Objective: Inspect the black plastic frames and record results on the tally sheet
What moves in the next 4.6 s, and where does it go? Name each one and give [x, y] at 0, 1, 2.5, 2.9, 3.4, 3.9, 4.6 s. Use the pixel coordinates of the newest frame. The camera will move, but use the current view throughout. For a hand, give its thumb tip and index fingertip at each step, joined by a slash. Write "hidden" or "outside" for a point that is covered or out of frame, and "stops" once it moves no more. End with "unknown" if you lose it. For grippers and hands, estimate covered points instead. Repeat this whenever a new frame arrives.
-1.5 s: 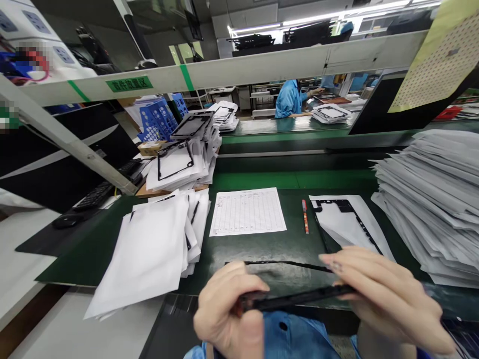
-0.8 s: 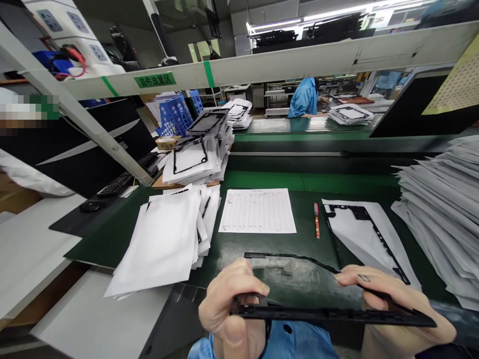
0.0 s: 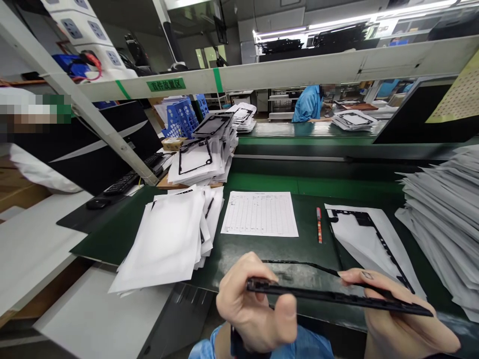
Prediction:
black plastic frame: [326, 285] [325, 264] [336, 262] [338, 272] [329, 284] [327, 296] [315, 274]
left hand: [289, 287]/[272, 286] [264, 250]/[276, 257] [278, 266]/[288, 269] [274, 263]/[287, 274] [350, 305]/[326, 287] [335, 323]/[316, 317] [235, 297]/[242, 305]
right hand: [358, 275]/[352, 277] [355, 261]/[348, 261] [368, 257]/[366, 256] [380, 264]/[374, 260] [368, 286]/[348, 272] [364, 316]/[330, 297] [392, 263]/[375, 253]

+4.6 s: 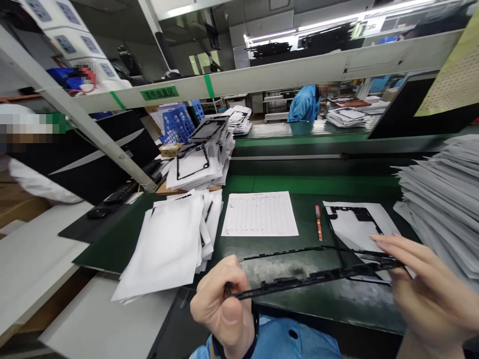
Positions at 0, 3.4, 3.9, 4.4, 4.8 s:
black plastic frame: [311, 269] [152, 231] [152, 231] hidden hidden
black plastic frame: hidden hidden hidden [330, 262] [302, 253]
white foam sleeve: hidden [273, 240] [238, 251] [171, 238] [158, 243]
left hand: [228, 294]/[240, 304] [295, 274]/[310, 274] [225, 269]/[229, 258] [172, 217]/[149, 218] [243, 240]/[244, 214]

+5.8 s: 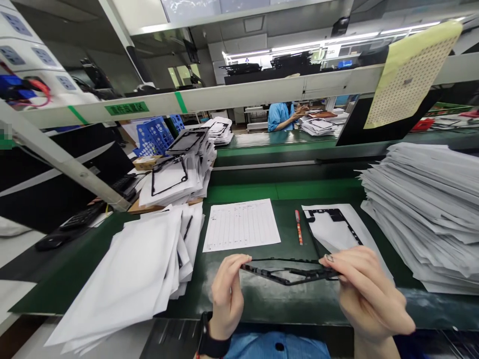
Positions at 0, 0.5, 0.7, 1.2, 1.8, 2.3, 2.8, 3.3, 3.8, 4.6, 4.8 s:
black plastic frame: [289, 270] [292, 278] [288, 276] [281, 287] [272, 279] [279, 282] [264, 292] [253, 291] [262, 281] [309, 252] [311, 252]
left hand: [232, 268]/[251, 262] [237, 265]/[254, 259] [237, 271]/[248, 254] [214, 306]/[236, 293] [246, 274]/[242, 261] [265, 303]/[274, 292] [158, 280]/[171, 276] [166, 250]/[173, 254] [215, 220]/[217, 224] [258, 247]/[262, 236] [253, 244]/[246, 230]
right hand: [342, 259]/[319, 262] [347, 276]/[327, 287] [339, 281]/[316, 288] [321, 273]/[325, 260] [319, 282]/[294, 280] [304, 296]/[277, 291] [366, 299]/[343, 285] [342, 336]/[328, 306] outside/[298, 316] [366, 224]/[355, 239] [384, 223]/[356, 243]

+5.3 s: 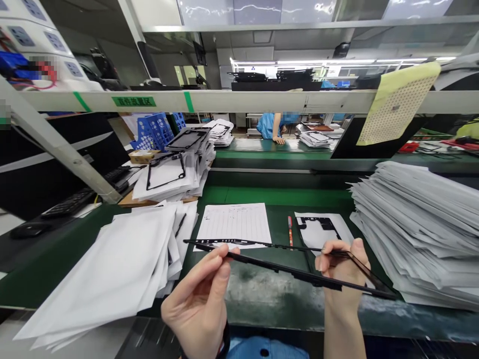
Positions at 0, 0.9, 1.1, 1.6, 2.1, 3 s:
black plastic frame: [288, 264] [286, 264] [255, 247] [282, 238] [288, 278] [254, 231]
left hand: [226, 262]/[217, 257] [254, 285]/[255, 293] [235, 250]/[224, 247] [224, 247]/[222, 242] [223, 262]/[224, 258] [222, 236]/[223, 225]
right hand: [358, 232]/[325, 254] [309, 234]/[298, 250] [298, 246]/[295, 238] [296, 258]/[294, 256] [292, 260]/[292, 263] [294, 268]/[286, 261]

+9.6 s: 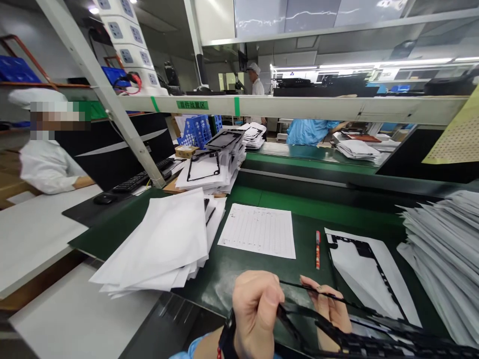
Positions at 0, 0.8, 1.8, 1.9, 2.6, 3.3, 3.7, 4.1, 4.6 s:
black plastic frame: [341, 321] [337, 282] [314, 316] [311, 316] [316, 316] [345, 329] [342, 335] [330, 329] [324, 323]
left hand: [276, 276]/[271, 313] [256, 276]/[272, 266] [282, 320]/[296, 303] [301, 329]/[295, 308] [220, 270]/[233, 272] [292, 300]/[318, 291] [321, 348]/[329, 343] [319, 342]/[301, 339] [244, 307]/[267, 314]

